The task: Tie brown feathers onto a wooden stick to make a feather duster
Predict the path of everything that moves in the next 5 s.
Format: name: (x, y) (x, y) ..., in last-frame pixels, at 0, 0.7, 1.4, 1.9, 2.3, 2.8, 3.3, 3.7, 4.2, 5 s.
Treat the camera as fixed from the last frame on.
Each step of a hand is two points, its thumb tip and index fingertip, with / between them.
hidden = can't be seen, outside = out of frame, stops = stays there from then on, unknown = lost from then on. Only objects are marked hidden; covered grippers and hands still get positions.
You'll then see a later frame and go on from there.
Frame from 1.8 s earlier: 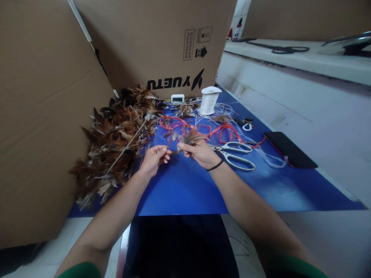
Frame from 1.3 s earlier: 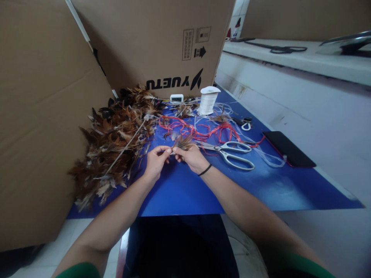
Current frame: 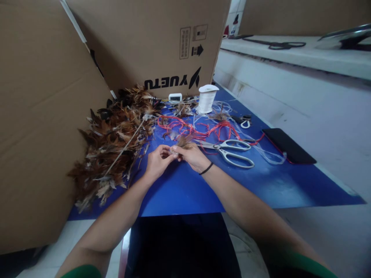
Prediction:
small bunch of brown feathers: (182, 144) (181, 144) (180, 144) (178, 145) (177, 146) (178, 145) (174, 143) (176, 144) (174, 142) (180, 139)
left hand: (177, 156)/(172, 150) (175, 154)/(173, 151) (174, 154)/(171, 153) (174, 153)/(176, 158) (174, 155)/(177, 161) (174, 153)/(176, 158) (171, 150)/(170, 155) (171, 151)/(171, 157) (172, 153)/(170, 158) (175, 154)/(176, 154)
right hand: (172, 147)/(174, 151) (171, 150)/(173, 152) (171, 150)/(173, 149) (172, 154)/(172, 151) (173, 156)/(171, 152) (173, 152)/(174, 149) (172, 153)/(173, 138) (169, 151)/(176, 155) (171, 151)/(174, 154) (172, 146)/(174, 150)

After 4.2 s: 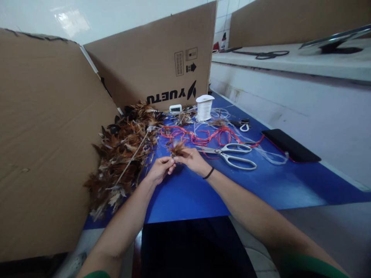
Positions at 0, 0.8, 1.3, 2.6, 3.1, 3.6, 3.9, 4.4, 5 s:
small bunch of brown feathers: (176, 150) (181, 146) (181, 147) (180, 151) (175, 149) (175, 149) (169, 142) (164, 142) (163, 142)
left hand: (175, 160)/(175, 165) (178, 161)/(179, 161) (178, 161)/(178, 162) (177, 160)/(178, 164) (173, 157)/(174, 158) (174, 158)/(175, 158) (171, 155)/(172, 156) (167, 153)/(168, 155) (167, 152)/(167, 154)
right hand: (174, 158)/(178, 161) (175, 153)/(177, 157) (176, 154)/(177, 157) (174, 156)/(176, 159) (172, 158)/(173, 157) (175, 156)/(175, 160) (174, 158)/(173, 153) (174, 167)/(172, 166) (180, 153)/(177, 152)

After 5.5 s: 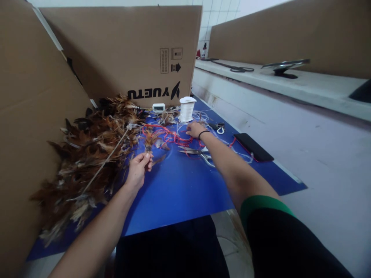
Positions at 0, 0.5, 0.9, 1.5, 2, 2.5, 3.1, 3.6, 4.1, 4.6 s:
small bunch of brown feathers: (150, 144) (151, 143) (150, 143) (156, 147) (161, 150) stops
left hand: (152, 155)/(153, 157) (153, 155)/(154, 157) (152, 155)/(153, 157) (157, 158)/(158, 160) (161, 160)/(162, 163) stops
right hand: (188, 133)/(187, 130) (193, 110)/(195, 111) (197, 117)/(200, 118) (172, 153)/(174, 156) (168, 158)/(171, 160) (168, 161)/(169, 161) (166, 162)/(166, 161) stops

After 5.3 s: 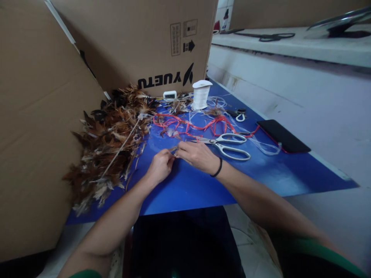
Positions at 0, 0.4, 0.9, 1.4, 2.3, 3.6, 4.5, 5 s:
small bunch of brown feathers: (174, 152) (191, 164) (181, 143) (177, 149) (182, 146) (185, 160) (177, 141) (180, 140)
left hand: (174, 158)/(176, 160) (182, 166)/(184, 170) (173, 153)/(175, 154) (171, 156)/(175, 159) (175, 155)/(175, 157) (181, 162)/(182, 164) (173, 152)/(173, 152) (165, 144)/(167, 148)
right hand: (179, 153)/(179, 155) (179, 154)/(180, 156) (176, 153)/(178, 154) (177, 159)/(174, 162) (177, 156)/(177, 155) (180, 155)/(181, 157) (175, 150)/(176, 155) (175, 147)/(183, 152)

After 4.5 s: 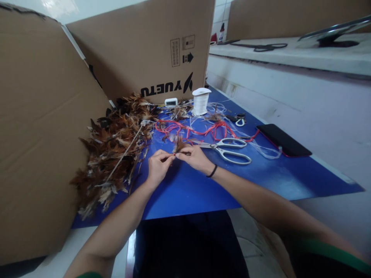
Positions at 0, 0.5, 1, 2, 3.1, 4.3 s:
small bunch of brown feathers: (179, 146) (181, 145) (180, 145) (178, 148) (179, 155) (179, 159)
left hand: (175, 156)/(175, 157) (167, 149)/(170, 153) (174, 155)/(173, 157) (178, 163)/(179, 163) (180, 161)/(178, 162) (186, 169)/(181, 168)
right hand: (176, 155)/(178, 159) (176, 151)/(184, 157) (175, 154)/(179, 157) (177, 157)/(184, 161) (182, 162)/(182, 164) (187, 166)/(184, 168)

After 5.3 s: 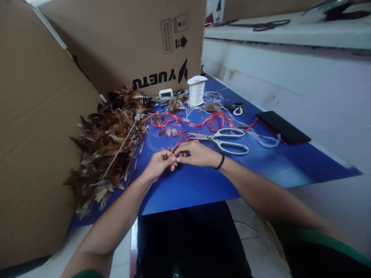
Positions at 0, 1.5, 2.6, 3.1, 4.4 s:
small bunch of brown feathers: (174, 157) (171, 157) (167, 153) (167, 153) (171, 156)
left hand: (178, 157)/(175, 159) (174, 158)/(168, 155) (172, 155)/(165, 148) stops

